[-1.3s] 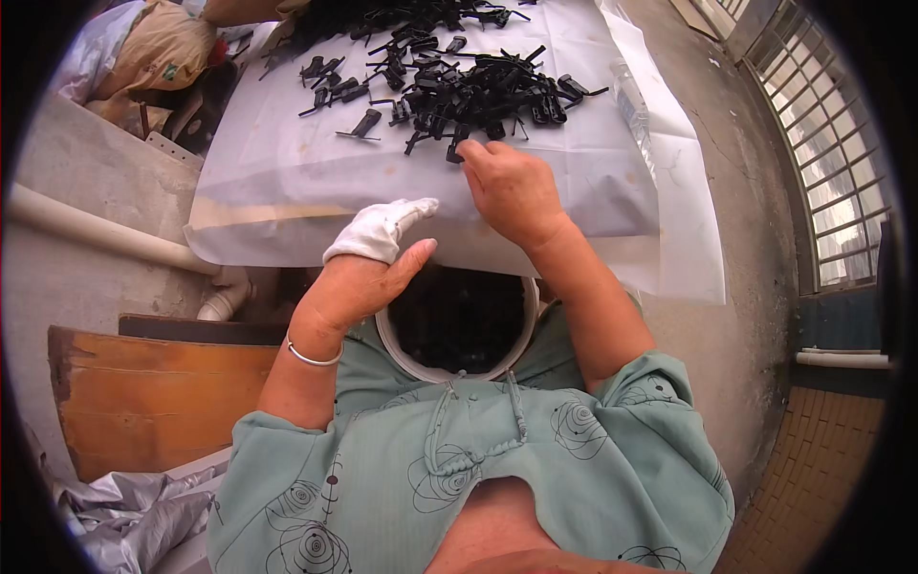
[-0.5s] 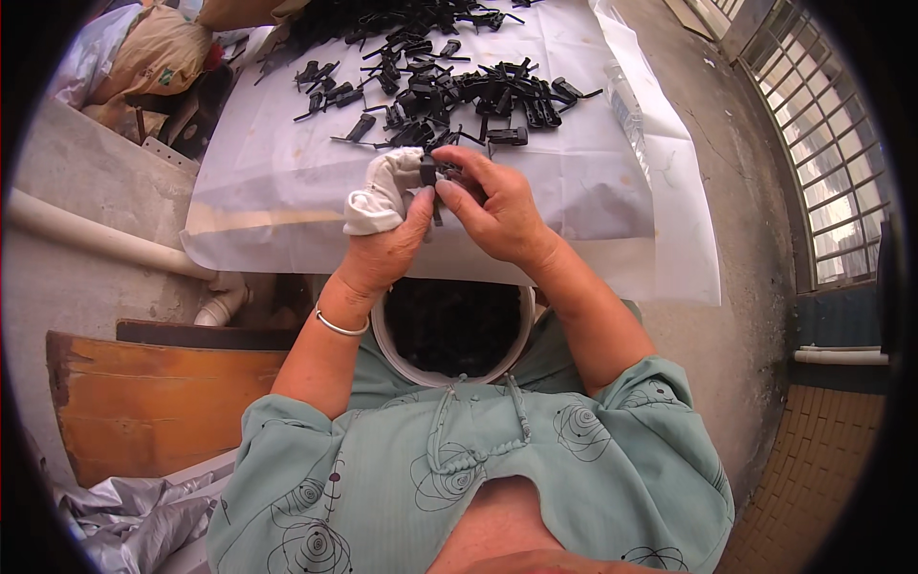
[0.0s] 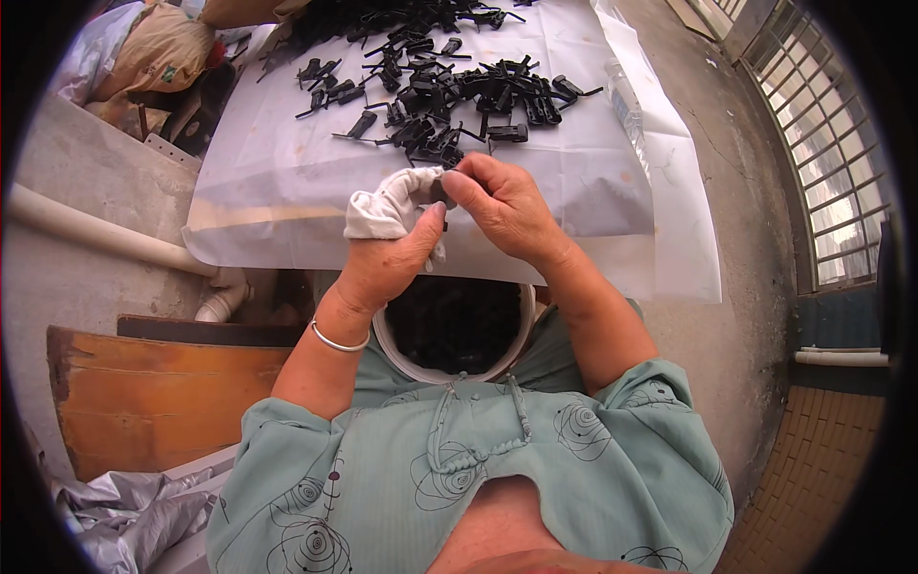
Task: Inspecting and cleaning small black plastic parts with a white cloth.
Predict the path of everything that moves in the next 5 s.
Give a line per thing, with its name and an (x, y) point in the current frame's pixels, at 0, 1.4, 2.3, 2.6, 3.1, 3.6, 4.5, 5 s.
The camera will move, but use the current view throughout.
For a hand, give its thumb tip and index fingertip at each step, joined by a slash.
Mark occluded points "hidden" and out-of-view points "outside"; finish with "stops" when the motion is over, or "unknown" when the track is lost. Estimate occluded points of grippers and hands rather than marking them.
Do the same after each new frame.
black plastic part: (440, 192) (422, 201) (414, 216) (415, 209) (427, 232) hidden hidden hidden
black plastic part: hidden hidden (444, 180) (444, 180) (444, 180) (427, 184) (438, 200) (431, 209)
left hand: (444, 209)/(445, 179) (436, 215)/(446, 189) (421, 229)/(429, 203) (423, 234)/(433, 211) (432, 247)/(438, 222) (441, 186)/(428, 157) (442, 216)/(443, 184) (434, 218)/(435, 183)
right hand: (445, 180)/(456, 189) (445, 205)/(452, 202) (419, 220)/(434, 229) (432, 213)/(444, 230) (443, 219)/(451, 230) (478, 207)/(463, 201) (442, 197)/(456, 210) (434, 199)/(434, 223)

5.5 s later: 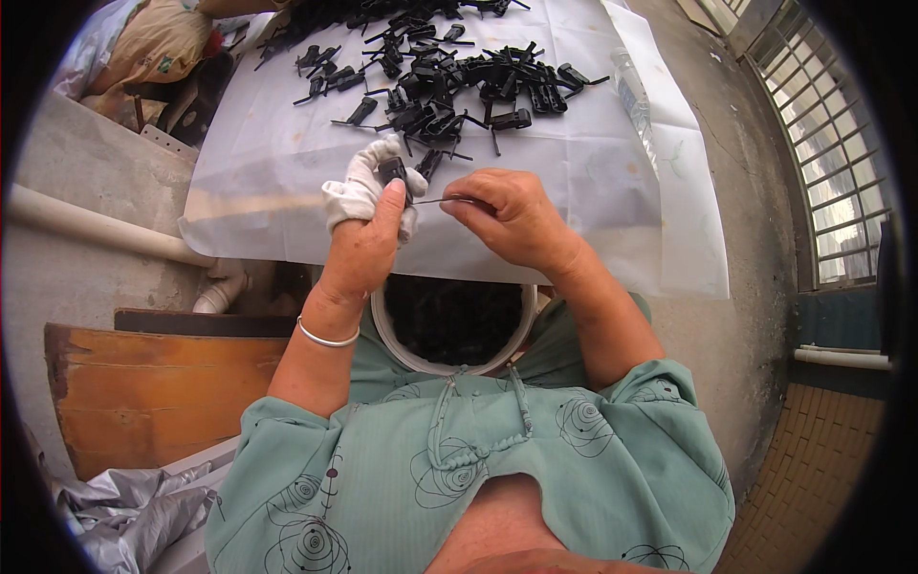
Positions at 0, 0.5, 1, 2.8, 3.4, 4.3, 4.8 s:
black plastic part: (393, 175) (420, 193) hidden hidden hidden hidden hidden
black plastic part: hidden hidden hidden (449, 213) (430, 194) (428, 201) (424, 203)
thin metal trimming tool: (448, 199) hidden hidden hidden hidden (470, 201) hidden
left hand: (401, 181)/(403, 157) (428, 208)/(437, 185) (429, 247)/(417, 202) (443, 205)/(445, 181) (437, 206)/(429, 176) (440, 219)/(449, 184) (431, 220)/(444, 193)
right hand: (449, 206)/(449, 188) (438, 203)/(451, 212) (452, 215)/(478, 229) (440, 205)/(465, 199) (443, 188)/(446, 206) (440, 205)/(454, 216) (440, 203)/(443, 219)

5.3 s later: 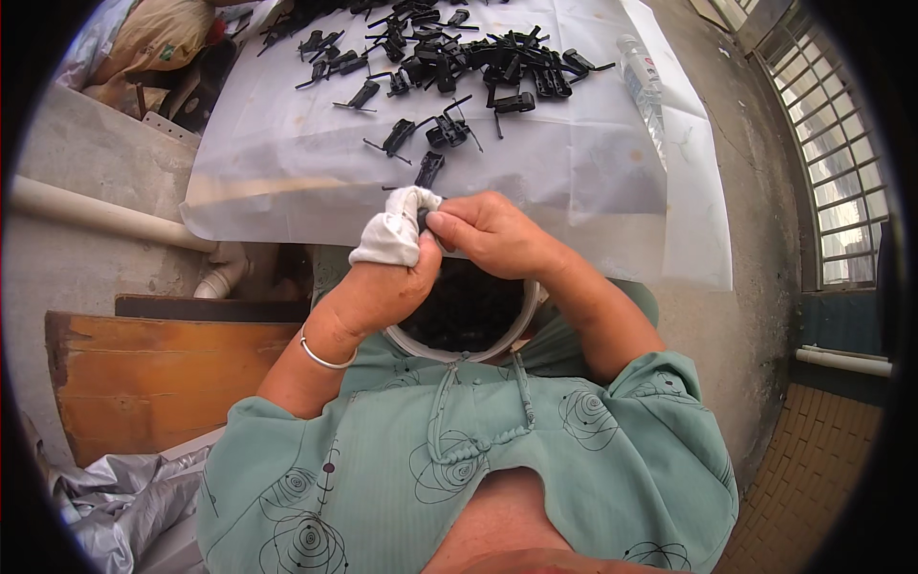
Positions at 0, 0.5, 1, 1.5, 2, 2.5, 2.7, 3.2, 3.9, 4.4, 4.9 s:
black plastic part: (429, 169) (424, 185) (439, 179) (439, 179) (433, 185) (434, 188) (421, 198) hidden hidden hidden hidden
black plastic part: (442, 135) (442, 135) (442, 135) (442, 135) (442, 135) (442, 135) (442, 135) (444, 155) (451, 173) (436, 172) (429, 181)
left hand: (431, 233)/(430, 206) (428, 192)/(420, 165) (442, 195)/(442, 162) (448, 194)/(442, 159) (435, 193)/(449, 161) (443, 201)/(448, 174) (433, 212)/(437, 187) (420, 166)/(436, 128) (447, 183)/(448, 150) (444, 184)/(441, 150) (432, 194)/(449, 165)
right hand: (429, 220)/(444, 241) (445, 218)/(455, 212) (446, 181)/(452, 204) (447, 179)/(444, 197) (453, 191)/(458, 180) (443, 188)/(457, 202) (435, 190)/(448, 208) (453, 171)/(458, 147) (450, 163)/(461, 172) (442, 170)/(447, 193) (449, 185)/(454, 179)

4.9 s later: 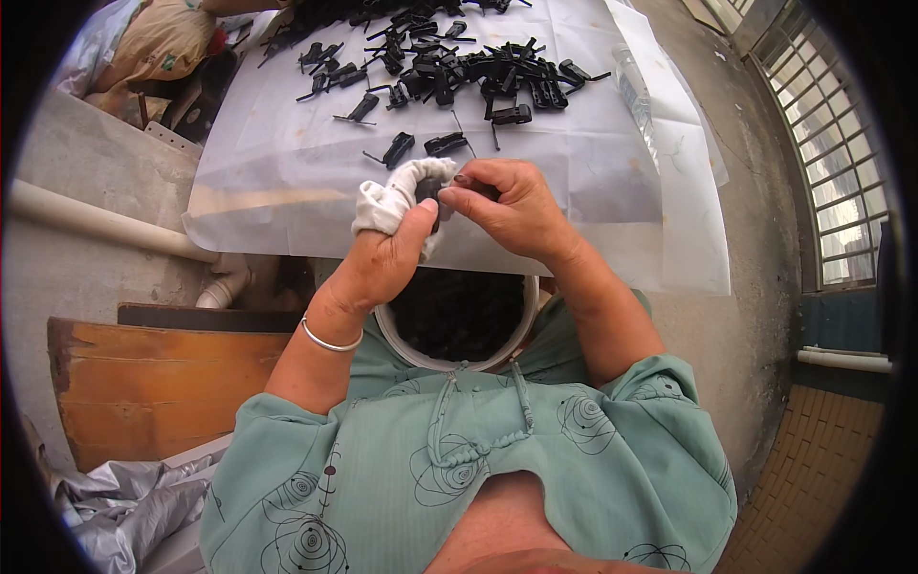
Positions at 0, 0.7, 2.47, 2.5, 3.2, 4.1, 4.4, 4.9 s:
black plastic part: (427, 194) (432, 231) hidden hidden hidden hidden hidden hidden
black plastic part: (445, 143) (445, 143) (439, 176) (436, 179) (428, 190) (394, 174) (425, 195) (415, 195)
thin metal trimming tool: (475, 187) (470, 178) hidden hidden hidden (441, 197) (472, 192) hidden
left hand: (431, 206)/(448, 177) (434, 229)/(428, 188) (437, 182)/(437, 171) (437, 185)/(436, 174) (435, 208)/(431, 176) (405, 180)/(402, 157) (425, 199)/(434, 166) (421, 207)/(428, 181)
right hand: (448, 196)/(453, 191) (447, 192)/(467, 199) (431, 231)/(432, 224) (431, 234)/(432, 226) (443, 194)/(451, 200) (450, 202)/(456, 204) (443, 202)/(449, 201) (422, 200)/(429, 219)

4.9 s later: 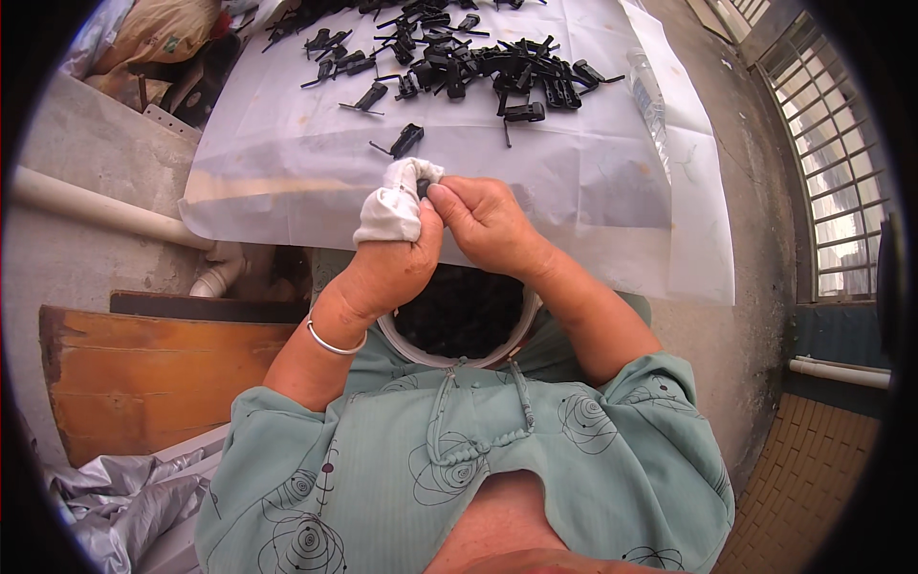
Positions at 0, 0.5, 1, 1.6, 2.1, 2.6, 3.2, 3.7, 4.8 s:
black plastic part: (406, 141) (406, 141) (433, 162) (434, 171) (446, 172) (451, 164) hidden hidden hidden
black plastic part: (525, 112) (525, 112) (525, 112) (525, 112) (525, 112) (525, 112) (505, 124) (466, 154) (435, 151)
left hand: (431, 200)/(439, 175) (386, 171)/(377, 144) (431, 177)/(438, 147) (442, 180)/(443, 148) (445, 175)/(459, 152) (458, 175)/(467, 149) (429, 165)/(441, 163) (461, 169)/(465, 142) (444, 162)/(439, 133)
right hand: (431, 193)/(437, 213) (431, 173)/(443, 175) (437, 151)/(448, 164) (445, 164)/(441, 190) (465, 172)/(469, 161) (459, 171)/(468, 187) (504, 151)/(518, 154) (454, 191)/(478, 178) (476, 181)/(479, 180)

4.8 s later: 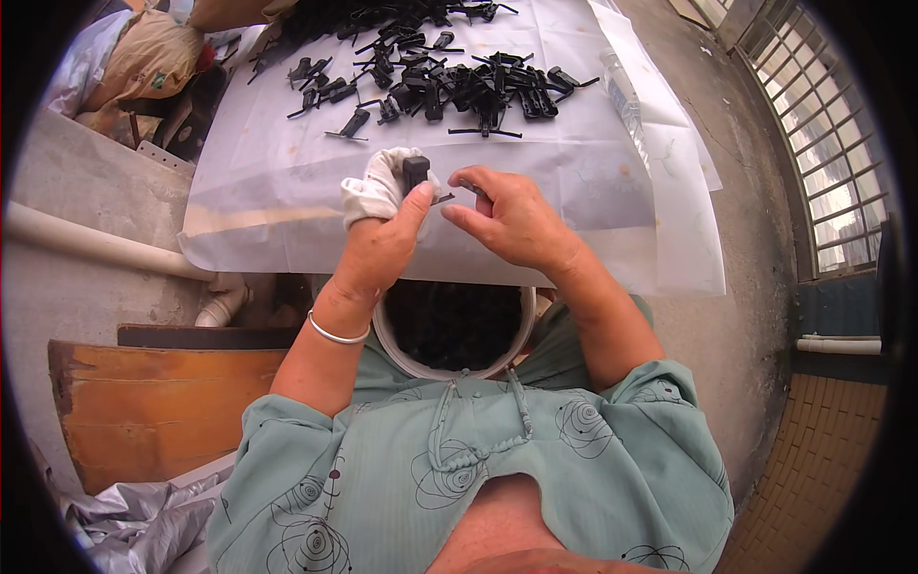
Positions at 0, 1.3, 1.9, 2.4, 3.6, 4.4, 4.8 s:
black plastic part: hidden (478, 127) (459, 184) (448, 183) (432, 227) hidden hidden
left hand: (426, 183)/(419, 155) (449, 200)/(447, 170) (456, 198)/(461, 170) (452, 199)/(448, 166) (438, 230)/(451, 203) (430, 154)/(441, 139) (451, 152)/(441, 114)
right hand: (459, 198)/(463, 197) (504, 152)/(510, 148) (462, 169)/(471, 179) (454, 186)/(455, 204) (467, 150)/(475, 159) (460, 191)/(461, 186) (473, 183)/(473, 175)

